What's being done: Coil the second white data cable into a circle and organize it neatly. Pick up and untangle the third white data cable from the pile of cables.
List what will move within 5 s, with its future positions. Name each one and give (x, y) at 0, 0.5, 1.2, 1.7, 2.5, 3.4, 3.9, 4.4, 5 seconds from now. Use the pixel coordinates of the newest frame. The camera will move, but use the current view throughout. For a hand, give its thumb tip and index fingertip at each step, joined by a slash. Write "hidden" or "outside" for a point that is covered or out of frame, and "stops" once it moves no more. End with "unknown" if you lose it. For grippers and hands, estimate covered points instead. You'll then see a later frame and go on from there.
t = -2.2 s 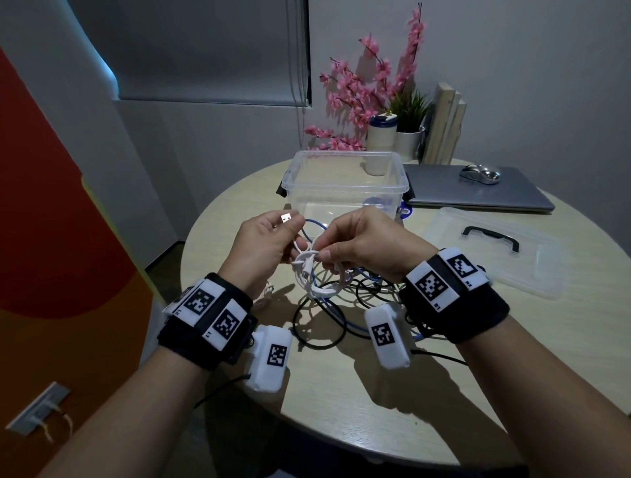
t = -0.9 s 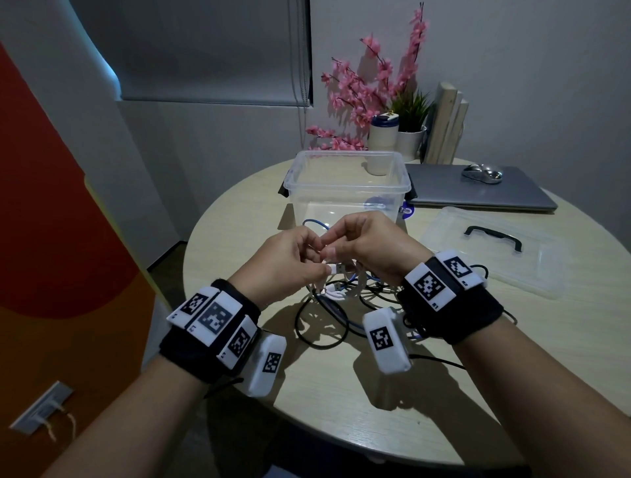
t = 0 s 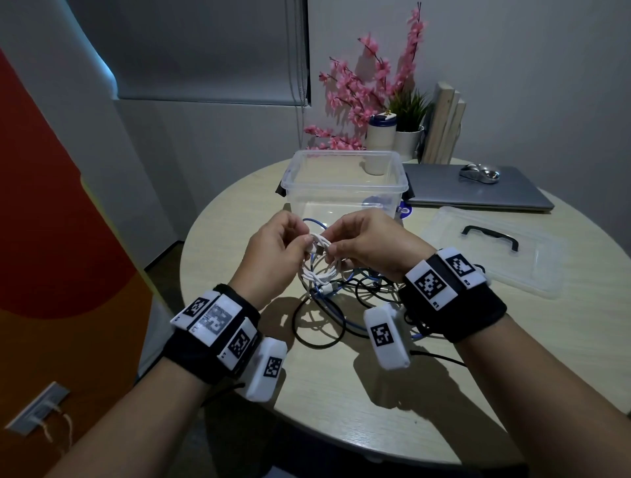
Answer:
white data cable: (318, 262) (320, 250) (317, 262) (313, 266) (314, 251) (312, 249) (297, 272) (270, 328) (263, 326)
white data cable: hidden hidden hidden hidden hidden hidden hidden (309, 247) (322, 231)
left hand: (307, 235)/(308, 236) (313, 242)/(314, 228) (309, 243)/(302, 247) (315, 236)/(295, 242) (304, 229)/(310, 227) (295, 234)/(299, 233) (291, 262)/(287, 250) (263, 317)/(259, 309) (288, 274)/(285, 270)
right hand: (330, 250)/(322, 246) (327, 243)/(329, 241) (321, 251)/(320, 250) (325, 255)/(321, 244) (324, 240)/(321, 243) (326, 240)/(322, 238) (306, 259)/(305, 255) (294, 278)/(311, 267) (317, 233)/(319, 247)

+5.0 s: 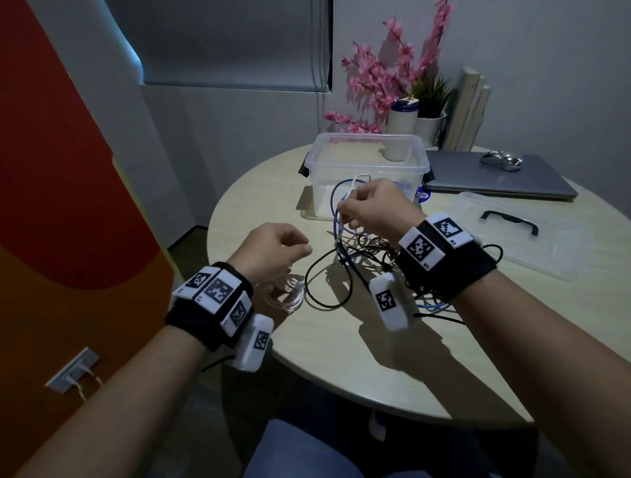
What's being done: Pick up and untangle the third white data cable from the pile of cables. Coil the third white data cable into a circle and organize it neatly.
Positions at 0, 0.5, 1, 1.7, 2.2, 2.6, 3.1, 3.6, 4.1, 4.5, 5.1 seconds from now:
white data cable: (346, 205) (380, 189) (402, 180) (399, 161) (423, 199) (391, 177) (421, 162) (474, 169) (474, 169) (440, 156) (478, 160)
tangled pile of black, blue and white cables: (371, 256) (406, 240) (417, 241) (416, 251) (426, 240) (473, 233) stops
left hand: (312, 246)/(309, 243) (370, 241)/(371, 233) (389, 256)/(384, 251) (393, 178)/(398, 168) (385, 220)/(401, 219) (374, 175)/(383, 160) (396, 190)/(388, 174) (435, 214)/(441, 221) (444, 205)/(448, 210) (436, 138)/(441, 142) (427, 245)/(428, 231)
right hand: (341, 207)/(343, 220) (383, 163)/(383, 172) (412, 161)/(407, 164) (420, 159)/(412, 177) (442, 177)/(433, 139) (390, 187)/(393, 211) (443, 139)/(442, 163) (506, 115)/(487, 125) (469, 158)/(464, 177) (455, 151)/(447, 189) (498, 112)/(477, 125)

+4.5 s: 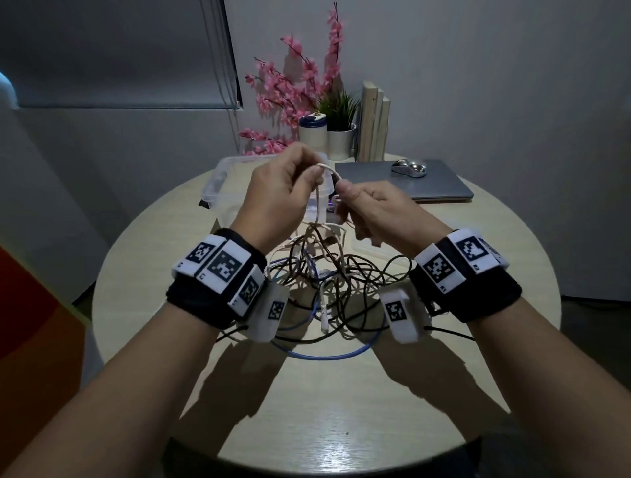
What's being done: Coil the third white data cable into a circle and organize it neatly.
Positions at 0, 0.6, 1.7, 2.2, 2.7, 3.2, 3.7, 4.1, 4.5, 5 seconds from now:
white data cable: (324, 185) (364, 185) (345, 195) (343, 201) (333, 220) (339, 207) (317, 208) (344, 190) (381, 176) (378, 183)
left hand: (317, 167)/(323, 170) (334, 274)/(332, 260) (296, 201)/(308, 196) (312, 199)/(314, 198) (322, 212)/(305, 218) (363, 277)/(348, 244) (273, 177)/(288, 177) (298, 241)/(307, 243) (310, 231)/(304, 265) (328, 238)/(322, 252)
right hand: (337, 179)/(337, 219) (371, 137)/(352, 152) (365, 164)/(358, 190) (358, 171)/(347, 193) (339, 190)/(333, 212) (352, 185)/(343, 207) (326, 207)/(333, 235) (371, 148)/(369, 177) (407, 133)/(390, 145) (376, 168)/(367, 173)

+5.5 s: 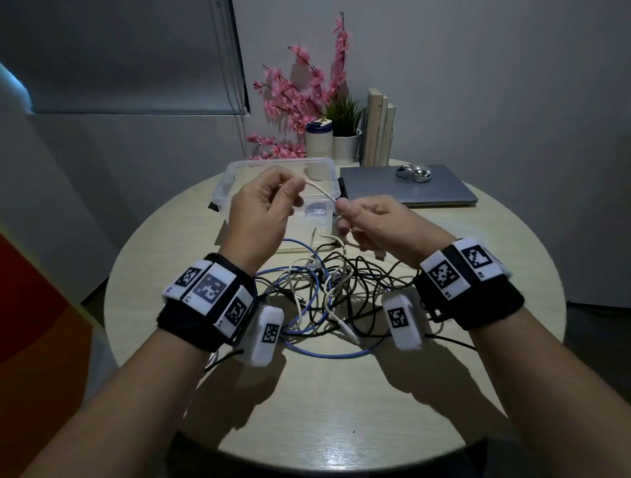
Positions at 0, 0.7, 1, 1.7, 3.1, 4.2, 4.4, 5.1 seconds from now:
white data cable: (331, 200) (352, 204) (345, 204) (335, 206) (339, 207) (340, 208) (348, 207) (338, 217)
left hand: (301, 178)/(306, 189) (311, 223)/(318, 226) (300, 211)/(302, 213) (318, 213)/(317, 217) (347, 266)/(342, 253) (296, 197)/(303, 216) (308, 222)/(313, 229) (296, 210)/(292, 212)
right hand: (335, 200)/(338, 234) (360, 167)/(361, 190) (353, 180)/(347, 195) (345, 186)/(340, 200) (347, 181)/(337, 192) (353, 189)/(339, 200) (359, 184)/(345, 193) (347, 190)/(333, 201)

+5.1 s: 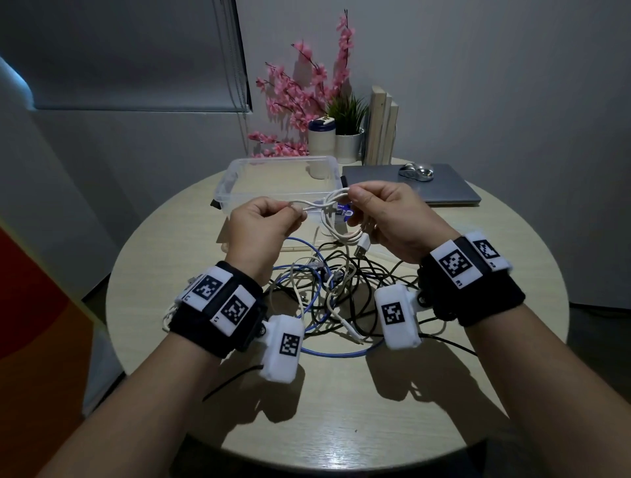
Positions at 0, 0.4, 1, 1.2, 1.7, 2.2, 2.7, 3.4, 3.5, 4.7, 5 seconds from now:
white data cable: (341, 216) (341, 212) (334, 222) (336, 232) (333, 218) (332, 210) (329, 212) (323, 210) (328, 215) (320, 233) (316, 242)
left hand: (299, 208)/(295, 211) (325, 219)/(333, 217) (341, 233)/(345, 234) (338, 248)/(337, 244) (344, 258)/(340, 249) (325, 271)/(332, 276) (333, 229)/(341, 228) (330, 212)/(325, 201) (336, 219)/(336, 209) (322, 189)/(325, 220) (330, 201)/(315, 231)
right hand: (351, 189)/(336, 200) (352, 186)/(338, 193) (348, 194)/(338, 198) (346, 209)/(339, 214) (344, 194)/(336, 195) (346, 185)/(339, 185) (343, 195)/(334, 195) (339, 198)/(328, 198) (338, 200)/(326, 202) (325, 238)/(321, 231) (319, 244)/(316, 232)

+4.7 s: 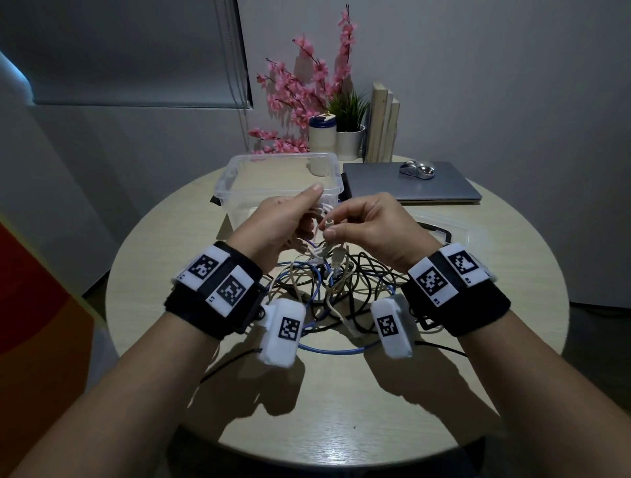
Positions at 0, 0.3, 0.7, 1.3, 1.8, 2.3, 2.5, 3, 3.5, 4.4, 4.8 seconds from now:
white data cable: (320, 230) (316, 239) (319, 231) (334, 214) (340, 220) (331, 227) (334, 224) (338, 226) (338, 227) (332, 239) (322, 250)
left hand: (323, 185)/(325, 216) (330, 197)/(315, 228) (319, 189)/(320, 219) (314, 184)/(325, 207) (322, 200)/(339, 215) (294, 215)/(302, 220) (283, 208)/(291, 204) (330, 234)/(326, 234) (334, 224)/(334, 215) (323, 221)/(325, 221) (318, 227)/(322, 231)
right hand: (325, 235)/(321, 227) (319, 240)/(316, 228) (321, 233)/(309, 221) (356, 184)/(354, 185) (349, 200)/(343, 206) (346, 208)/(340, 214) (350, 210)/(349, 218) (348, 206)/(345, 216) (348, 208)/(342, 216) (333, 219)/(325, 221) (328, 227)/(317, 226)

